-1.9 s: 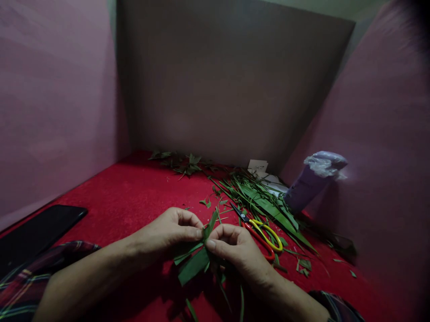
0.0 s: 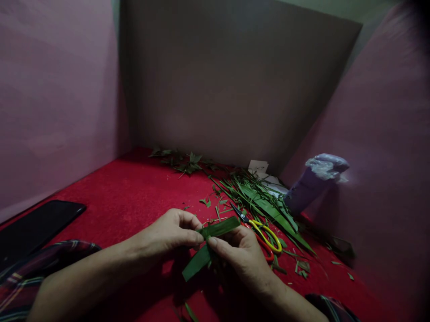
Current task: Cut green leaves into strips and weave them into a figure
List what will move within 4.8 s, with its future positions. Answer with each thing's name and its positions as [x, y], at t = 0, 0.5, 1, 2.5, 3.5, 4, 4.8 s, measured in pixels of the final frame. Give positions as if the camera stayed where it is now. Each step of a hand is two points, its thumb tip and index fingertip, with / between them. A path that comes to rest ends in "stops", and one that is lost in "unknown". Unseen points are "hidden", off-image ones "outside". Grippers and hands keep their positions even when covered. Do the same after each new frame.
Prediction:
right hand: [211, 239]/[209, 232] [210, 240]/[208, 233] [209, 240]/[207, 236] [209, 243]/[207, 241] [215, 227]/[212, 239] [215, 227]/[219, 245] [215, 227]/[220, 246]

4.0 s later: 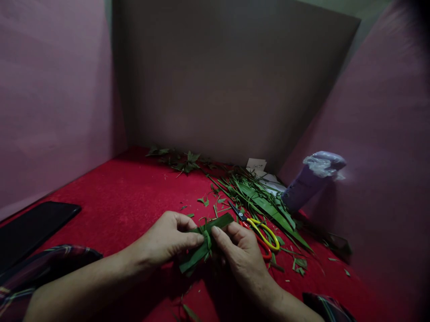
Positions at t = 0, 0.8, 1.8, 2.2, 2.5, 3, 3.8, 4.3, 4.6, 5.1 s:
left hand: [209, 237]/[194, 243] [211, 237]/[194, 242] [208, 240]/[195, 245] [207, 236]/[196, 243] [208, 238]/[196, 243] [207, 224]/[199, 244] [203, 225]/[198, 241] stops
right hand: [213, 227]/[217, 245] [214, 227]/[218, 246] [215, 241]/[207, 246] [216, 245]/[203, 233] [214, 247]/[202, 233] [217, 246]/[205, 228] [209, 235]/[217, 255] [209, 233]/[218, 253] [209, 233]/[218, 252] [209, 232]/[213, 247]

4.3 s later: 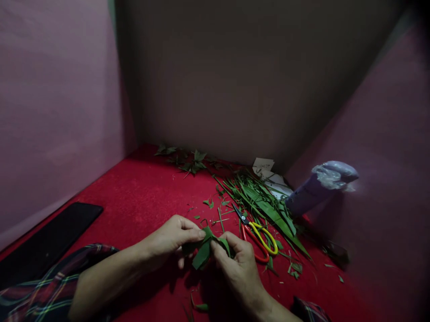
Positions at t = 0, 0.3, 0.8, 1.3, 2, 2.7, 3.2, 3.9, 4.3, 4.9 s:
left hand: [209, 233]/[200, 250] [208, 233]/[199, 248] [207, 231]/[198, 247] [208, 232]/[200, 248] [208, 232]/[200, 248] [208, 225]/[206, 253] [207, 226]/[207, 246] [209, 241]/[208, 238] [210, 236]/[205, 244] [210, 238]/[202, 243]
right hand: [213, 241]/[220, 258] [213, 241]/[220, 258] [213, 240]/[216, 252] [212, 240]/[216, 253] [213, 240]/[217, 254] [214, 235]/[218, 246] [218, 232]/[219, 240] [216, 236]/[216, 247] stops

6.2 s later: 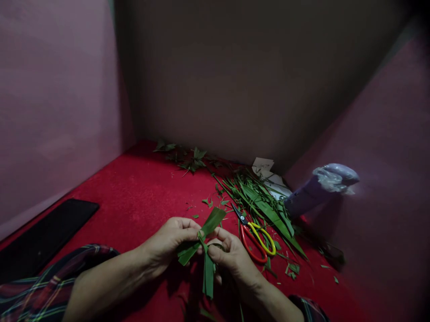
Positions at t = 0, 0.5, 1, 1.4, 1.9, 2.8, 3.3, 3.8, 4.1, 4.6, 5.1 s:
woven green leaf figure: [204, 241] [209, 235] [209, 235] [209, 235] [210, 236] [211, 230] [211, 230] [209, 232] [208, 234] [208, 234] [216, 233]
right hand: [210, 248]/[204, 237] [215, 237]/[209, 234] [218, 232]/[216, 237] [218, 233]/[220, 235] [218, 234]/[220, 236] [221, 234]/[215, 229] [220, 235]/[217, 232] [218, 236]/[214, 231] [216, 239]/[212, 233] [216, 238]/[212, 233] [220, 233]/[215, 234]

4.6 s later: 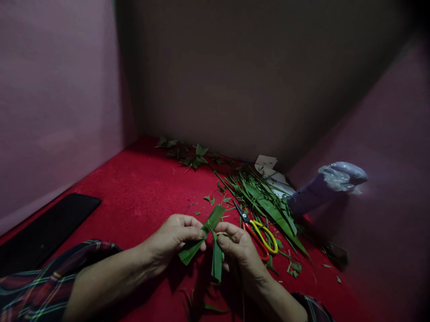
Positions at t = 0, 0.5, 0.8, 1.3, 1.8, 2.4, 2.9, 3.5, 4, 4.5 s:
woven green leaf figure: [210, 232] [219, 230] [219, 233] [220, 231] [219, 232] [218, 233] [217, 234] [217, 234] [215, 232] [209, 243]
right hand: [219, 236]/[214, 230] [223, 231]/[217, 231] [221, 227]/[219, 236] [224, 227]/[228, 237] [222, 226]/[224, 238] [221, 225]/[222, 236] [221, 226]/[224, 236] [221, 226]/[225, 239] [221, 229]/[220, 234] [213, 239]/[211, 229]

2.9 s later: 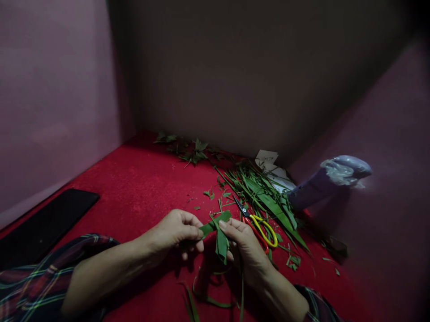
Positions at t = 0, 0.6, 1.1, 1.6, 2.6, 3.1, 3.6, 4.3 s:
woven green leaf figure: [216, 228] [216, 229] [214, 227] [208, 237] [210, 237] stops
right hand: [220, 221]/[223, 231] [220, 221]/[224, 233] [220, 224]/[219, 228] [211, 234]/[210, 223] [214, 234]/[213, 231] [215, 231]/[214, 229] [212, 234]/[211, 226] [211, 238]/[213, 231]

